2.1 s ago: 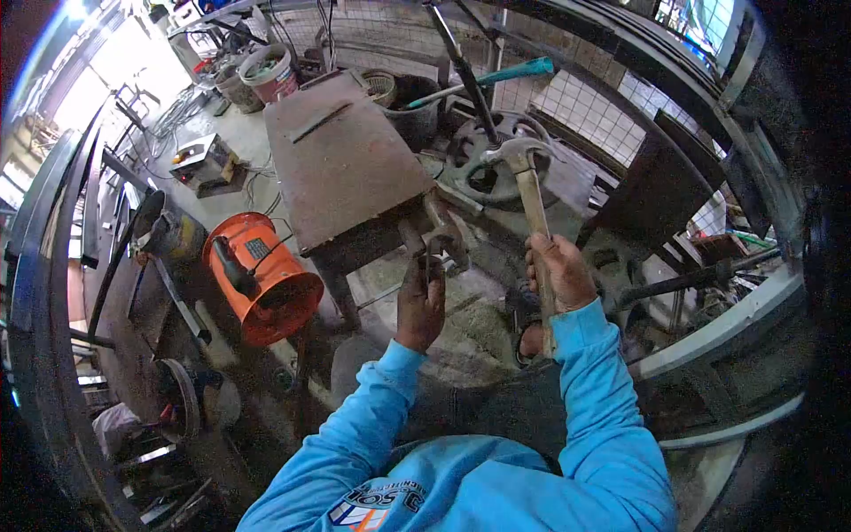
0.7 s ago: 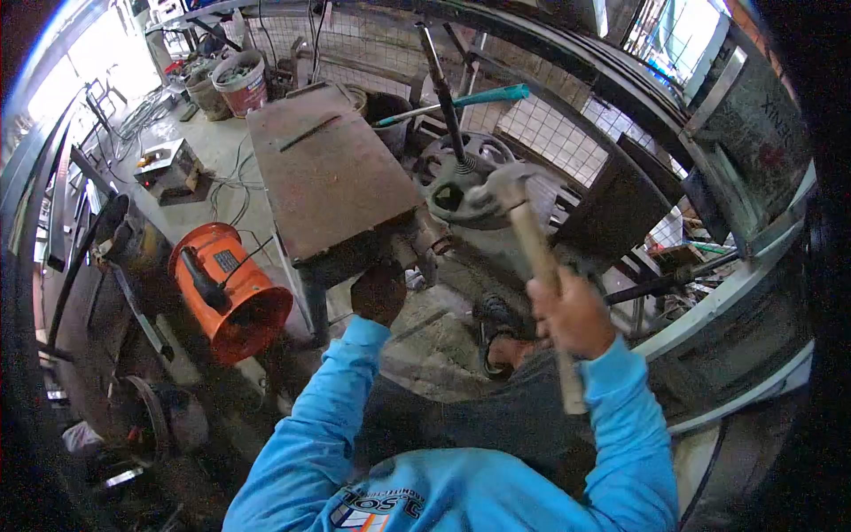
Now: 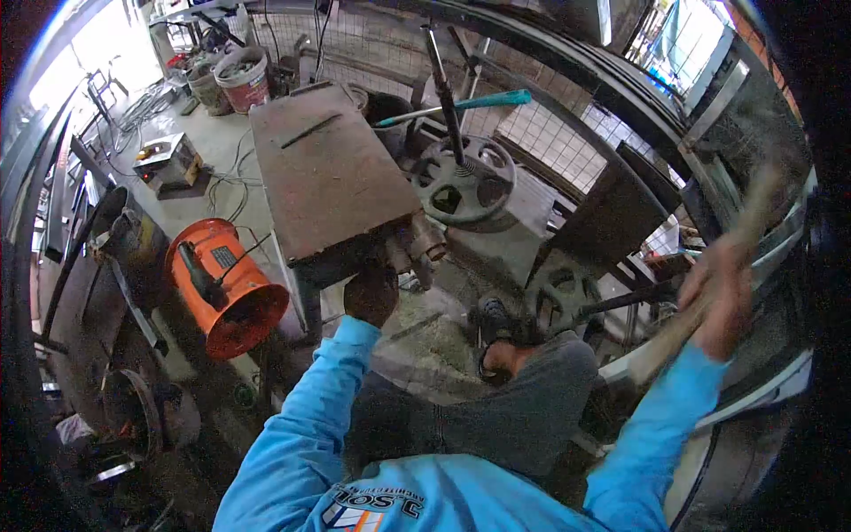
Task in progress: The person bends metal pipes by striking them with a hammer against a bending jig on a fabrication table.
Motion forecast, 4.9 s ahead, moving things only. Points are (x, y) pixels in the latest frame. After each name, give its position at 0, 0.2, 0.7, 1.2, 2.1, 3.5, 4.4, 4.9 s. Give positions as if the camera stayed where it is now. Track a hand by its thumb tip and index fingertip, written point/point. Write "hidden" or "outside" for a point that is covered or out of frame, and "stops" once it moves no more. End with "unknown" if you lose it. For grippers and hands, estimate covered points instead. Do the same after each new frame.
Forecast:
claw hammer with wooden handle: (738, 246) (507, 293) (788, 221) (586, 228) (747, 110) (563, 289) (449, 257) (455, 209)
metal strip with curled end: (415, 253) (414, 252) (418, 248) (424, 254) (419, 249) (426, 272) (311, 186) (286, 192)
left hand: (393, 269)/(383, 263) (386, 270)/(378, 273) (396, 270)/(389, 270) (402, 275)/(399, 265) (405, 264)/(392, 240) (434, 288)/(428, 282) (279, 156)/(274, 139) (214, 128)/(228, 135)
right hand: (719, 245)/(702, 257) (563, 281)/(564, 292) (741, 263)/(745, 225) (597, 279)/(609, 245) unknown

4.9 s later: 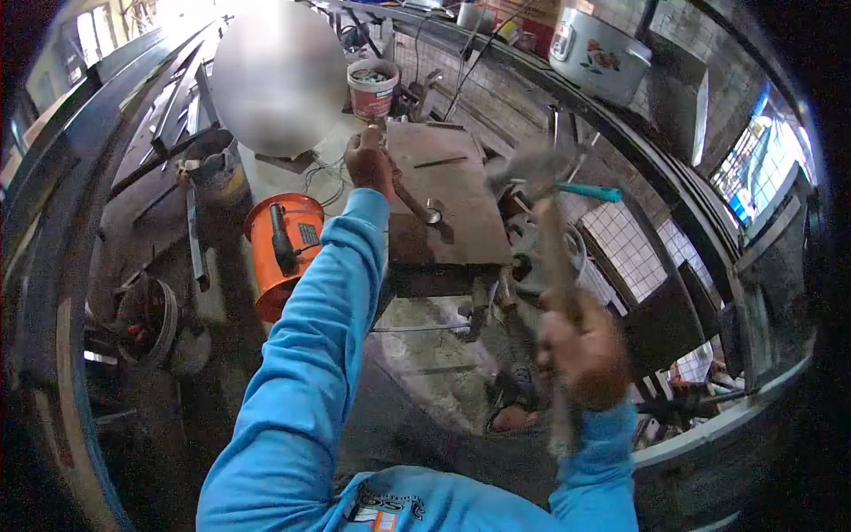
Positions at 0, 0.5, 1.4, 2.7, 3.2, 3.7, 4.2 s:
claw hammer with wooden handle: (557, 259) (569, 191) (494, 262) (496, 281) (520, 216) (495, 298) (497, 305)
metal strip with curled end: (412, 202) (419, 204) (404, 203) (421, 214) (419, 215) (393, 213) (383, 223)
left hand: (374, 124)/(382, 135) (397, 118)/(399, 132) (356, 129)/(353, 132) (423, 128)/(419, 134) (417, 125)/(415, 132) (338, 163)/(347, 171) (344, 211)/(346, 224)
right hand: (556, 318)/(555, 298) (549, 234)/(557, 228) (491, 304)/(499, 294) (488, 309)/(500, 313) (501, 256)/(506, 258) (484, 334)/(500, 322) (485, 341)/(500, 337)

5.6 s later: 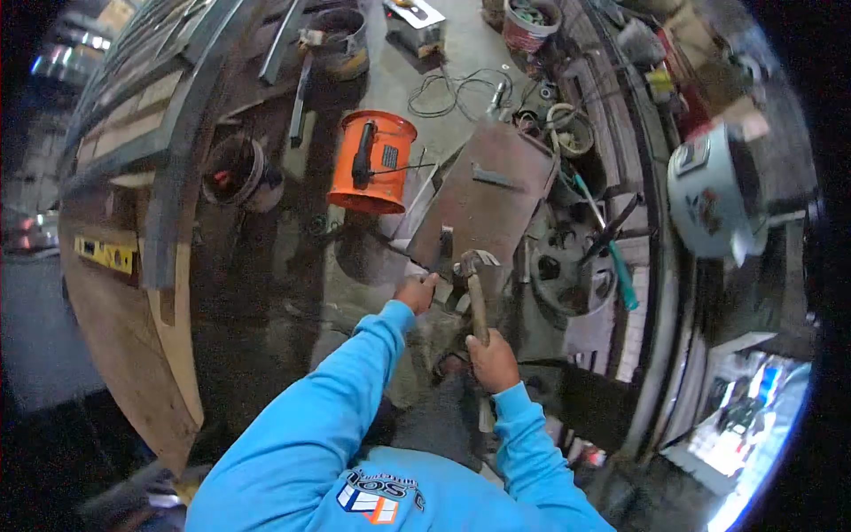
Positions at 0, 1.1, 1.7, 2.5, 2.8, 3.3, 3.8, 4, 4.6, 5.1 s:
claw hammer with wooden handle: (477, 303) (525, 252) (546, 286) (614, 228) (478, 267) (504, 275) (509, 251) (535, 258) (508, 257) (501, 293)
metal strip with curled end: (443, 255) (462, 259) (453, 263) (455, 251) hidden hidden hidden hidden hidden (377, 187)
left hand: (437, 277)/(426, 285) (453, 280)/(444, 291) (444, 287)/(436, 293) (458, 209)/(448, 207) (454, 205)/(443, 211) (349, 324)/(344, 328) (394, 354)/(393, 353) (446, 356)/(446, 353) (417, 314)/(417, 304) (393, 179)/(388, 157)
right hand: (469, 338)/(482, 332) (512, 288)/(527, 284) (510, 314)/(524, 312) (537, 285)/(538, 275) (479, 293)/(491, 288) (487, 303)/(497, 299) (476, 277)/(490, 274) (509, 283)/(522, 283) (470, 281)/(485, 275) (486, 319)/(501, 311)

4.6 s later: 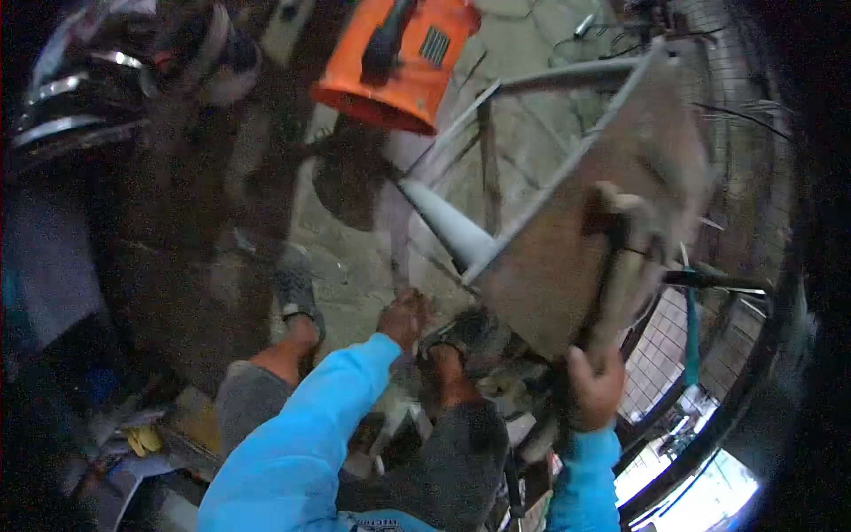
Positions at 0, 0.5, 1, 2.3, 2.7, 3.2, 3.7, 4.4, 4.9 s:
claw hammer with wooden handle: (616, 299) (596, 369) (645, 364) (580, 349) (582, 347) (582, 314) (579, 320) (579, 320) hidden
metal strip with curled end: hidden hidden (726, 286) (581, 277) (501, 260) (512, 308) (437, 438) hidden hidden
short flat metal strip: (661, 170) (661, 170) (661, 170) (661, 170) (661, 170) (661, 170) (626, 180) (682, 142) (724, 111)
right hand: (570, 354)/(588, 337) (588, 457)/(601, 425) (635, 485)/(656, 448) (576, 434)/(574, 409) (592, 414)/(569, 411) (625, 347)/(631, 324) (644, 206)/(651, 197) (611, 266)/(623, 261) (718, 108)/(710, 106)

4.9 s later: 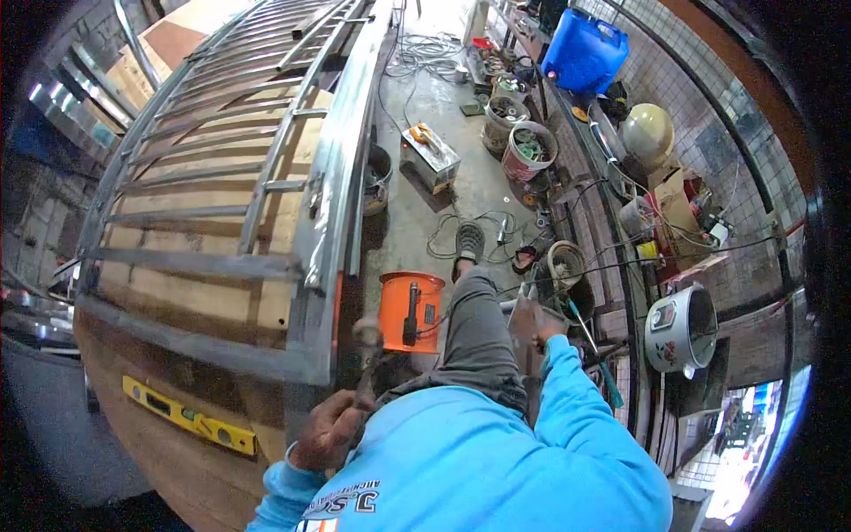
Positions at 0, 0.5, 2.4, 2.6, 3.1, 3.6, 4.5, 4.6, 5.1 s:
metal strip with curled end: (366, 372) (431, 125) (432, 3) outside outside outside outside stops
short flat metal strip: (539, 319) (511, 203) hidden hidden (459, 10) outside outside outside outside
left hand: (359, 409)/(370, 401) (438, 140)/(433, 138) (434, 2)/(427, 6) outside outside outside outside stops
right hand: (537, 318)/(537, 316) (512, 215)/(515, 213) (472, 36)/(470, 36) (470, 20)/(468, 21) (460, 7)/(459, 7) outside outside outside outside

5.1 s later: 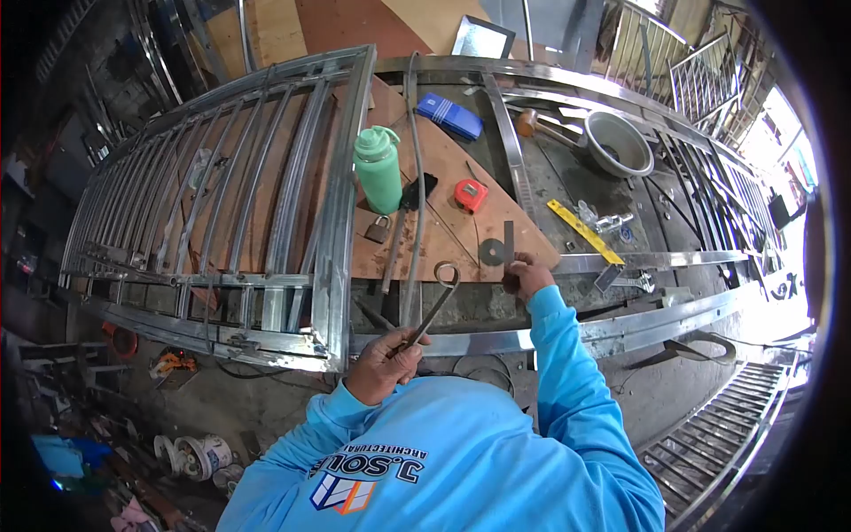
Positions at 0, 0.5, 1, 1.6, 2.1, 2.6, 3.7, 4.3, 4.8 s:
metal strip with curled end: (433, 309) (403, 283) (440, 286) (449, 299) (468, 308) (411, 285) (490, 314) (484, 302) (471, 327)
gray extension cord with white socket: (210, 277) (210, 277) (210, 277) (232, 182) (207, 173) (281, 232) (380, 262) stops
left hand: (417, 345)/(429, 344) (386, 315)/(401, 314) (426, 323)/(430, 312) (238, 163)/(241, 170) (203, 169)/(207, 181) (172, 300)/(178, 303) (306, 279)/(300, 281) (325, 249)/(319, 252) (452, 338)/(453, 306)
right hand: (513, 262)/(508, 255) (492, 256)/(498, 248) (435, 287)/(435, 285) (452, 287)/(450, 283) (471, 280)/(468, 278) (410, 278)/(409, 277) (485, 313)/(481, 317) (477, 316)/(486, 306) (470, 346)/(472, 325)

